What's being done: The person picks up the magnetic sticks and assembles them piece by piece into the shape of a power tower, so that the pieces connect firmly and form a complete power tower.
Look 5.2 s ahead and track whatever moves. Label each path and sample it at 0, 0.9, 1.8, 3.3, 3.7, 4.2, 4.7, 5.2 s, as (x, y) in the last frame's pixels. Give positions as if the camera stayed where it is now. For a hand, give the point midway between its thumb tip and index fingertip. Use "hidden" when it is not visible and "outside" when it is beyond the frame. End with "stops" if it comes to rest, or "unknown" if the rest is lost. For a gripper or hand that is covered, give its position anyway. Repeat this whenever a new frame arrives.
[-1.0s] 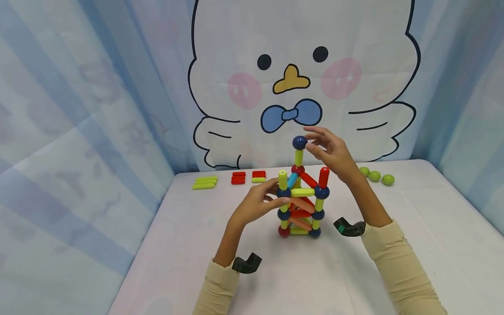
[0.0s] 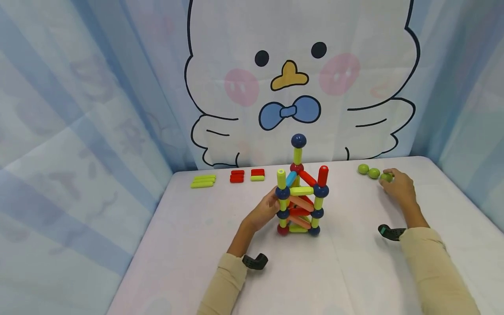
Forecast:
dark blue magnetic ball: (298, 141) (295, 145) (288, 149) (285, 159) (287, 163) stops
green magnetic ball: (386, 178) (354, 154) (329, 162) (318, 143) stops
green magnetic ball: (374, 173) hidden hidden (376, 174) (359, 154) (337, 166) (336, 170) (336, 170)
left hand: (283, 190) (285, 194) (291, 201) (305, 203) (307, 202) (308, 204) (301, 205) (225, 189)
right hand: (384, 176) (353, 154) (346, 151) (374, 171) (360, 154) (338, 165) (334, 168) (334, 169)

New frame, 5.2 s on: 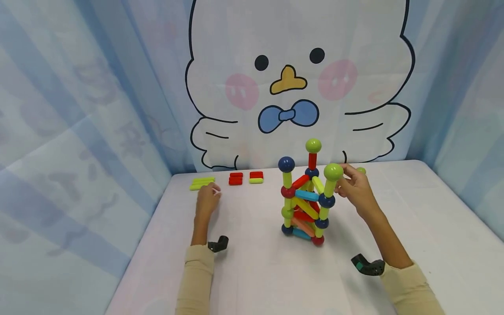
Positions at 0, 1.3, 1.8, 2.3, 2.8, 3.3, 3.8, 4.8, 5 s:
magnetic stick tower: (306, 199) (306, 199) (306, 200) (306, 200) (306, 201) (307, 200) (309, 200) (317, 200) (317, 201)
dark blue magnetic ball: (286, 164) (286, 164) (286, 164) (286, 164) (286, 164) (286, 164) (289, 162) (302, 153) (302, 153)
green magnetic ball: (313, 145) (313, 145) (313, 145) (313, 145) (313, 145) (313, 145) (321, 146) (345, 153) (346, 158)
green magnetic ball: (333, 172) (333, 172) (333, 172) (333, 172) (333, 172) (333, 172) (334, 174) (330, 180) (321, 183)
long lime magnetic stick: (198, 188) (235, 166) (278, 161) (290, 161) (299, 167) (302, 168) (307, 168) (322, 168) (322, 170)
long lime magnetic stick: (202, 183) (202, 183) (202, 183) (202, 183) (202, 183) (202, 183) (202, 183) (204, 187) (234, 182)
left hand: (224, 191) (233, 175) (280, 173) (290, 175) (292, 178) (286, 174) (222, 180) (212, 189) (236, 178)
right hand: (332, 171) (311, 165) (311, 165) (310, 165) (311, 165) (312, 167) (318, 169) (334, 179) (332, 185)

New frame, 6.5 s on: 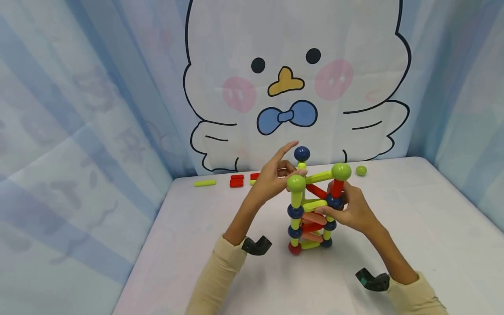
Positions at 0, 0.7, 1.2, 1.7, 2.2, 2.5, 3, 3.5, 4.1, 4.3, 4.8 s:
magnetic stick tower: (313, 205) (299, 206) (299, 206) (298, 206) (293, 206) (291, 207) (291, 207) (292, 207) (292, 207) (294, 207) (301, 205)
green magnetic ball: (341, 171) (324, 180) (323, 182) (323, 182) (316, 185) (310, 187) (311, 186) (311, 186) (311, 186) (315, 185) (328, 178)
green magnetic ball: (296, 183) (275, 175) (275, 176) (275, 176) (270, 174) (267, 173) (267, 172) (267, 172) (267, 172) (270, 173) (279, 177)
long lime magnetic stick: (320, 177) (310, 181) (309, 182) (309, 182) (304, 183) hidden hidden hidden hidden (303, 184) (310, 180)
long lime magnetic stick: (301, 173) (290, 178) (290, 179) (290, 179) (287, 177) (286, 178) (288, 176) (288, 176) (288, 176) (289, 175) (292, 177)
long lime magnetic stick: (205, 183) (205, 183) (205, 183) (211, 187) (225, 177) (240, 178) (281, 196) (289, 193) (290, 193) (292, 195) (301, 194)
left hand: (301, 158) (271, 160) (216, 181) (211, 189) (226, 178) (236, 182) (277, 198) (279, 189) (276, 176) (277, 177) (245, 174)
right hand: (323, 200) (305, 203) (307, 206) (307, 207) (307, 212) (308, 215) (307, 214) (307, 214) (306, 213) (310, 211) (323, 205)

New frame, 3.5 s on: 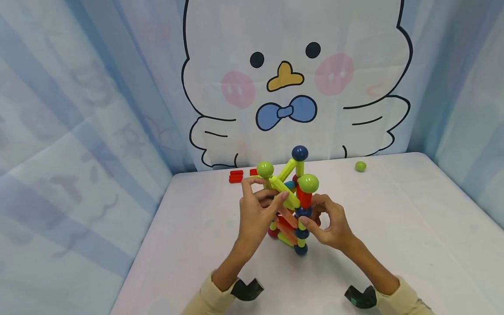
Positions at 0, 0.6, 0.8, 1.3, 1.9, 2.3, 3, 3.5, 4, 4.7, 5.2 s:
magnetic stick tower: (290, 204) (290, 203) (292, 203) (299, 202) stops
green magnetic ball: (309, 183) (309, 183) (313, 182) (326, 175) stops
green magnetic ball: (265, 169) (265, 169) (268, 170) (276, 175) (280, 177) stops
long lime magnetic stick: (284, 191) (286, 191) (289, 193) (298, 192) (303, 192) stops
short red magnetic stick: (235, 181) (235, 181) (235, 181) (235, 181) (235, 181) (240, 187) (275, 154) (287, 160) (291, 163) stops
left hand: (277, 186) (274, 173) (275, 173) (244, 170) (238, 182) (243, 187) (273, 146) (282, 151) (283, 153) (241, 177) (239, 184)
right hand: (304, 211) (304, 210) (308, 208) (321, 202) stops

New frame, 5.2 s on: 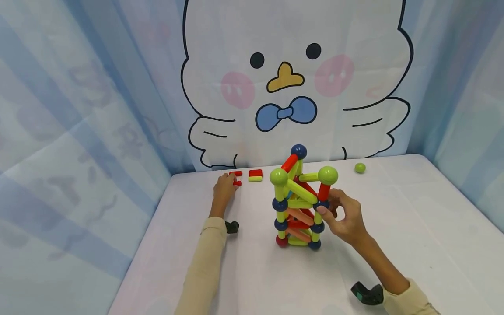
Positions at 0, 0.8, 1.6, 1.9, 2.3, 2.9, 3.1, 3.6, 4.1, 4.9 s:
magnetic stick tower: (300, 203) (300, 203) (300, 204) (301, 204) (302, 205) (303, 205) (304, 205) (315, 203) (312, 200) (308, 200)
green magnetic ball: (328, 175) (328, 175) (328, 175) (328, 175) (328, 175) (328, 175) (328, 175) (343, 163) (338, 155) (331, 154)
green magnetic ball: (279, 177) (279, 177) (279, 177) (279, 177) (279, 177) (279, 177) (279, 177) (308, 183) (317, 181) (315, 181)
long lime magnetic stick: (310, 177) (310, 177) (310, 177) hidden hidden hidden hidden (321, 170) (317, 166) (314, 165)
long lime magnetic stick: (292, 173) (292, 173) (292, 173) (292, 173) (292, 173) (292, 173) (292, 173) (299, 176) (302, 181) (300, 183)
long lime magnetic stick: (302, 191) (302, 191) (302, 191) (302, 191) (302, 191) (302, 191) (302, 191) (324, 189) (328, 185) (326, 182)
short red magnetic stick: (290, 163) (290, 163) (290, 163) (290, 163) (290, 163) (290, 163) (290, 163) (304, 167) stops
short red magnetic stick: (237, 184) (256, 156) (299, 168) (303, 176) (304, 178) (307, 178) (307, 178) (326, 173) (329, 168) (324, 166)
short red magnetic stick: (236, 173) (236, 173) (236, 173) (236, 173) (236, 173) (236, 173) (236, 173) (237, 176) (238, 170) (298, 140)
left hand: (239, 185) (261, 159) (298, 171) (304, 178) (301, 173) (242, 172) (239, 177) (240, 178) (243, 171) (298, 140)
right hand: (321, 203) (324, 198) (325, 199) (325, 197) (321, 201) (322, 202) (324, 201) (337, 188) (334, 185) (330, 182)

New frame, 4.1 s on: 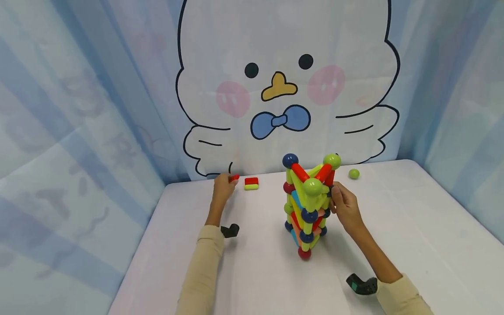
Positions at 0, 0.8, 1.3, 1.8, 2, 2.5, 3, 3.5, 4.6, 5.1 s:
short red magnetic stick: (234, 178) (295, 147) (299, 146) (306, 157) (306, 160) stops
short lime magnetic stick: (251, 186) (251, 186) (251, 186) (251, 186) (251, 186) (251, 186) (251, 186) (253, 191) (284, 145) (283, 146)
left hand: (239, 178) (294, 147) (300, 145) (310, 158) (310, 159) (276, 151) (253, 183) (254, 192) (286, 146) (271, 145)

